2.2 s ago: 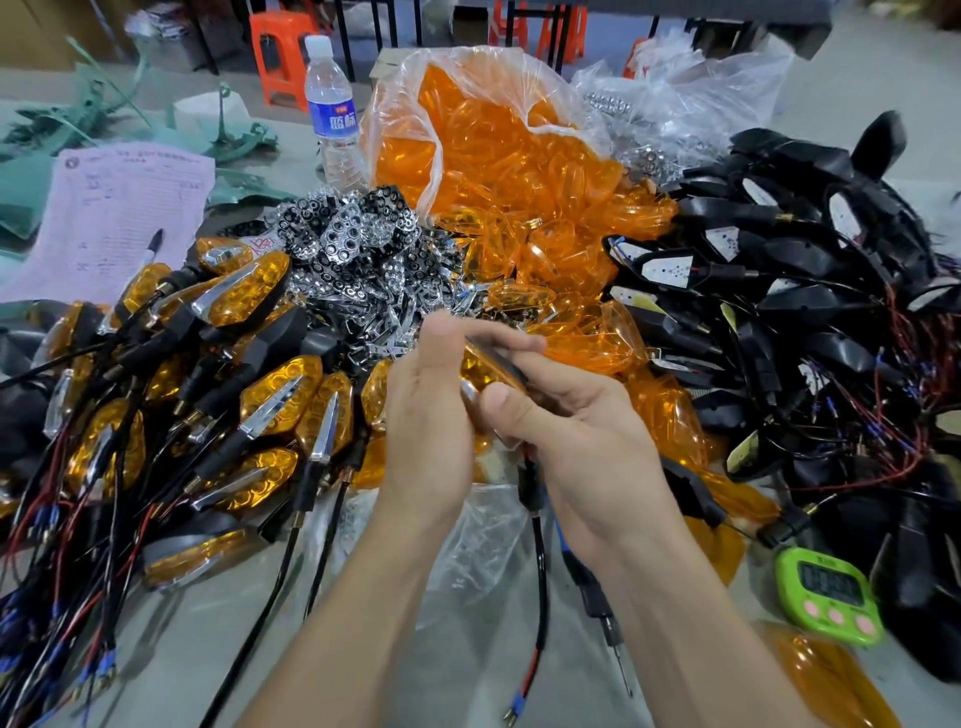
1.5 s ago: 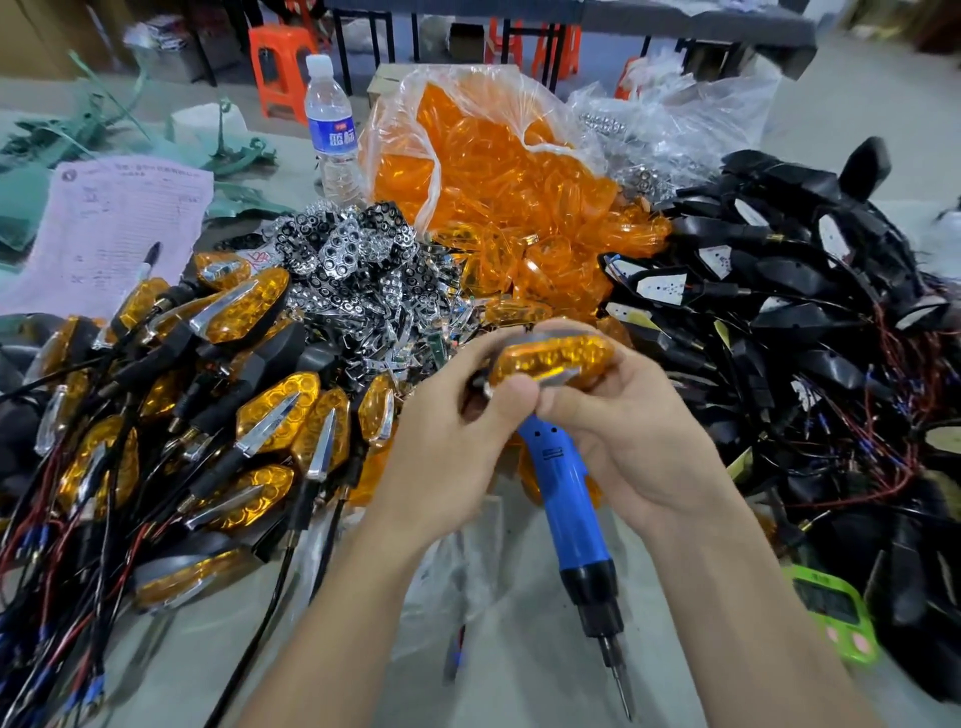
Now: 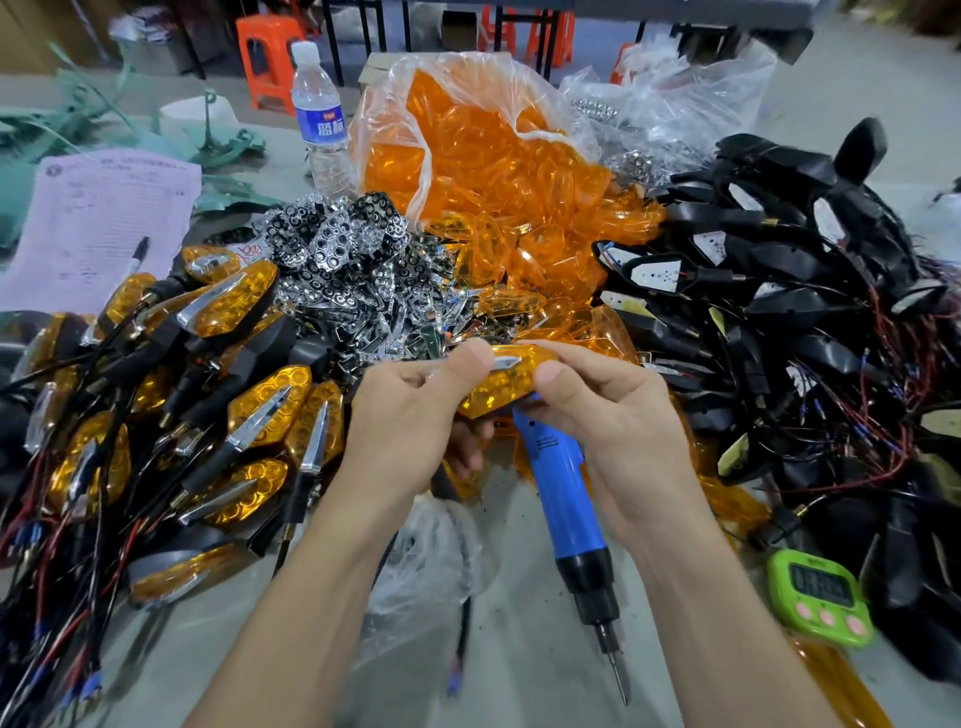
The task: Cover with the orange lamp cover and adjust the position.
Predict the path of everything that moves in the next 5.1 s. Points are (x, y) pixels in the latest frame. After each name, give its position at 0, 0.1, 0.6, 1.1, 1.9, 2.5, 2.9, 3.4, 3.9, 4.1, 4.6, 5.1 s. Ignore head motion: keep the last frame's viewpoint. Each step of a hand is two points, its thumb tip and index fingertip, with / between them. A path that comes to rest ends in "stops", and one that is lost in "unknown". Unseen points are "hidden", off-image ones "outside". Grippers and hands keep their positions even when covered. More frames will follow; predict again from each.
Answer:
black turn signal lamp with orange cover: (502, 381) (506, 383) (528, 376) (509, 370) (509, 409) (513, 420) (509, 413) (506, 409) (500, 427) (517, 410) (524, 418) (519, 395)
left hand: (480, 332)/(498, 400) (481, 327)/(502, 426) (501, 358)/(525, 350) (525, 384)/(515, 341) (549, 469)/(532, 328) (533, 472)/(534, 343) (533, 469)/(522, 340) (514, 368)/(567, 374) (504, 347)/(543, 355) (522, 380)/(523, 351) (521, 411)/(501, 347) (523, 437)/(514, 348)
right hand: (529, 368)/(517, 341) (523, 398)/(514, 334) (533, 380)/(535, 333) (527, 361)/(519, 307) (535, 380)/(510, 355) (531, 396)/(494, 385) (504, 390)/(493, 373) (484, 410)/(470, 402) (476, 394)/(458, 387) (510, 381)/(486, 381) (524, 394)/(504, 395) (526, 335)/(502, 355)

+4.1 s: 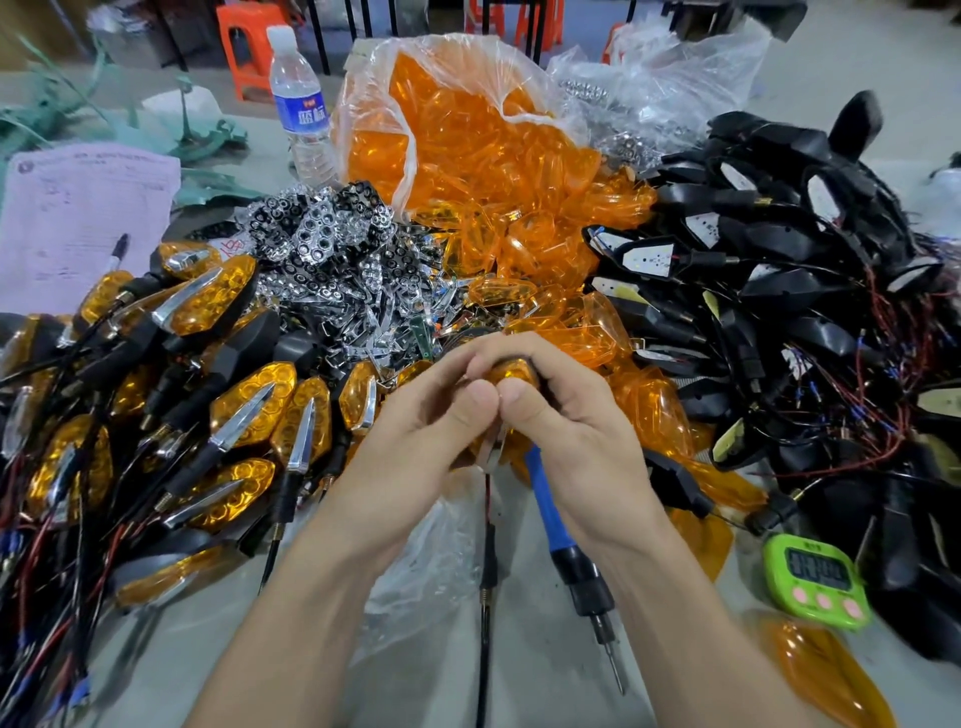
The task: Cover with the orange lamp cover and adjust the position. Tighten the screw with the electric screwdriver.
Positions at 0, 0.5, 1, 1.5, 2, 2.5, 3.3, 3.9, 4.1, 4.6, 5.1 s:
black turn signal lamp with orange cover: (505, 402) (511, 411) (507, 387) (291, 408) (319, 438) (350, 432) (415, 424) (422, 424) (405, 420) (329, 405) (405, 460)
blue electric screwdriver: (556, 518) (556, 518) (556, 518) (556, 518) (556, 518) (556, 518) (556, 518) (556, 518) (546, 482) (595, 420) (725, 327)
small metal screw: hidden hidden hidden hidden hidden hidden (420, 400) (414, 389) (412, 386) (337, 373) hidden
left hand: (508, 372)/(510, 342) (509, 404)/(487, 338) (513, 429)/(501, 339) (266, 382)/(320, 389) (336, 458)/(329, 393) (350, 444)/(367, 396) (430, 438)/(416, 395) (443, 443)/(427, 393) (409, 429)/(418, 397) (336, 415)/(336, 382) (426, 466)/(403, 435)
right hand: (496, 373)/(473, 374) (511, 387)/(490, 388) (513, 325)/(489, 346) (399, 512)/(386, 536) (417, 543)/(405, 549) (418, 542)/(408, 546) (423, 404)/(426, 394) (423, 399)/(469, 432) (519, 459)/(573, 436) (557, 439)/(602, 401) (605, 311)/(652, 299)

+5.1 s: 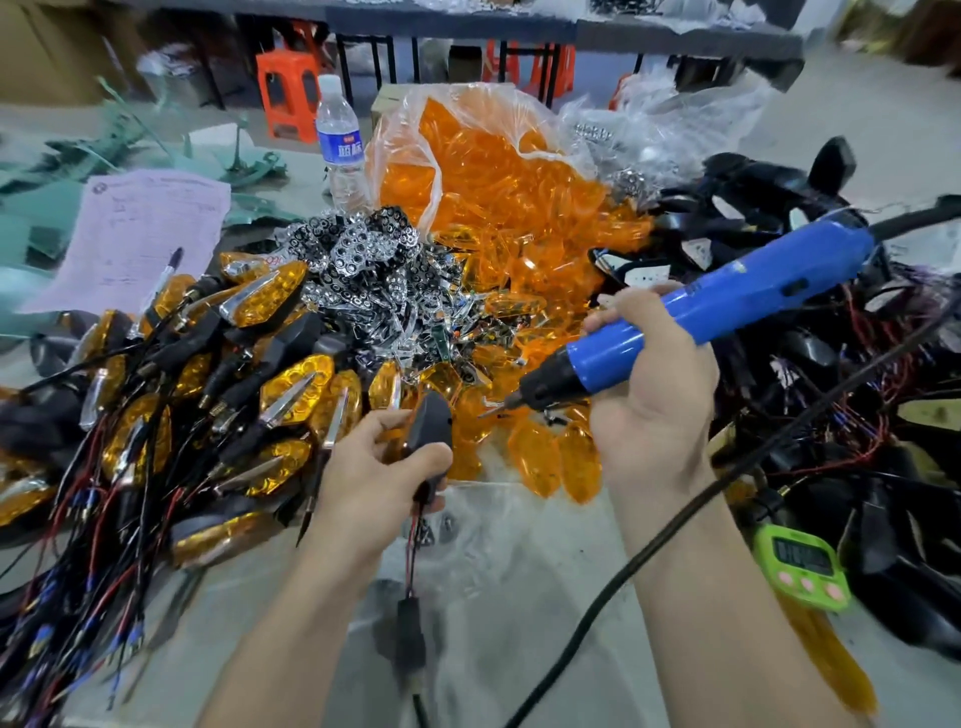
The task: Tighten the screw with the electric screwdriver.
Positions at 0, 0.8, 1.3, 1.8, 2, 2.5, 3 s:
black turn signal lamp with orange cover: (428, 440) (435, 432) (425, 457) (398, 434) (369, 435) (170, 307) (272, 286)
blue electric screwdriver: (698, 312) (669, 319) (612, 314) (629, 346) (612, 359) (530, 406) (493, 411)
left hand: (445, 446)/(426, 418) (461, 435)/(449, 413) (439, 451)/(442, 448) (415, 425)/(408, 410) (394, 417)/(389, 419) (214, 321)/(140, 233) (323, 353)/(296, 290)
right hand: (605, 308)/(644, 299) (566, 326)/(602, 308) (513, 356)/(548, 317) (551, 367)/(576, 307) (557, 364)/(577, 312) (506, 402)/(510, 386) (464, 377)/(509, 369)

